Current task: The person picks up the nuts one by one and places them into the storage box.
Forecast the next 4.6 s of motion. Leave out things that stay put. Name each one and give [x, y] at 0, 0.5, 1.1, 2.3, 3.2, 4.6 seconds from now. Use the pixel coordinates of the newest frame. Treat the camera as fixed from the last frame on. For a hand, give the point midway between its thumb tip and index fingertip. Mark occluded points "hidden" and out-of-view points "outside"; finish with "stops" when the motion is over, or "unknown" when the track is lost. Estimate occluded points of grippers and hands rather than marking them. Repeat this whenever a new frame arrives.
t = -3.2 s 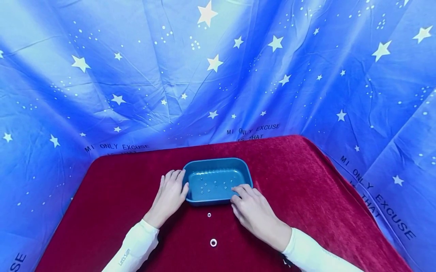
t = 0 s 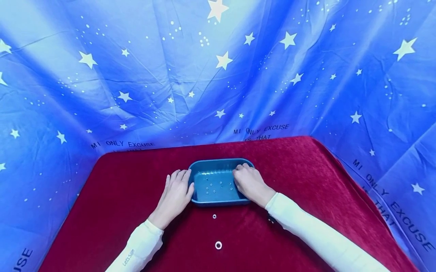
left hand: [197, 177] [197, 177] [197, 177] [197, 177] [198, 178] [200, 185]
right hand: [241, 178] [239, 178] [239, 177] [250, 177] [259, 180] [260, 181]

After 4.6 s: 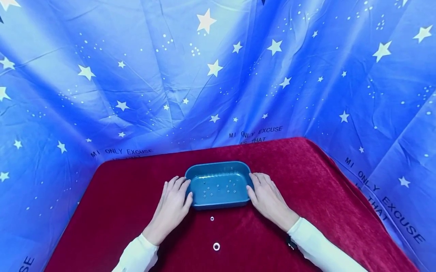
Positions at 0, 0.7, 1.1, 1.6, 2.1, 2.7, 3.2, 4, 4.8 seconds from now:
left hand: [196, 188] [203, 198] [206, 201] [209, 208] [212, 213] [215, 219] [217, 222] [217, 225] [215, 228]

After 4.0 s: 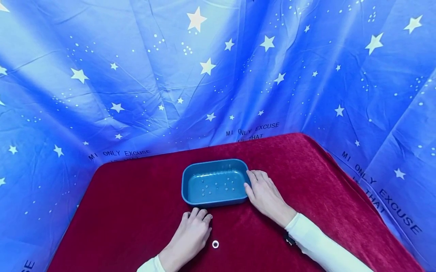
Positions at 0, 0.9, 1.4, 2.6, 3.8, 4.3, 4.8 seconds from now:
medium silver nut: hidden hidden hidden hidden [217, 216] [215, 210] [213, 202]
left hand: [215, 223] [213, 226] [214, 226] [221, 225] [222, 215] [220, 209] [219, 201]

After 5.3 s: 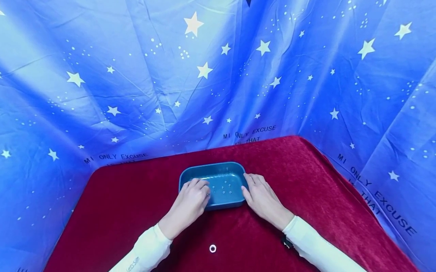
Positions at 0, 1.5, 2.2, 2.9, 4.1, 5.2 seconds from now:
left hand: [216, 196] [222, 198] [212, 187] [200, 184] [189, 187] [188, 186]
right hand: [249, 182] [250, 183] [249, 182] [249, 182] [248, 183] [233, 213]

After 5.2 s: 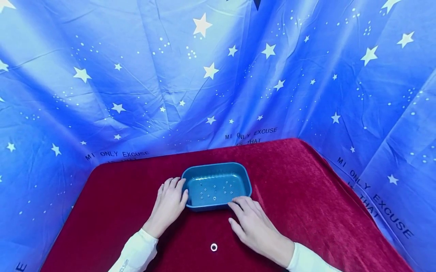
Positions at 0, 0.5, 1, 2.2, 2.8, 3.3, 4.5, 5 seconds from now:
large silver nut: [214, 247] [214, 247] [214, 247] [214, 248] [219, 247] [225, 228] [231, 193] [229, 189]
right hand: [236, 213] [229, 227] [218, 247] [219, 249] [224, 246] [232, 230] [236, 195] [234, 189]

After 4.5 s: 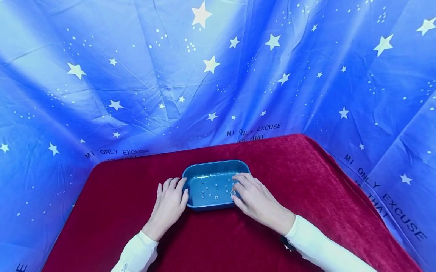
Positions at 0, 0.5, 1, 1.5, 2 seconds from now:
large silver nut: [233, 193] [231, 188] [228, 185] [225, 184] [221, 185]
right hand: [238, 195] [237, 189] [233, 185] [230, 184] [225, 186]

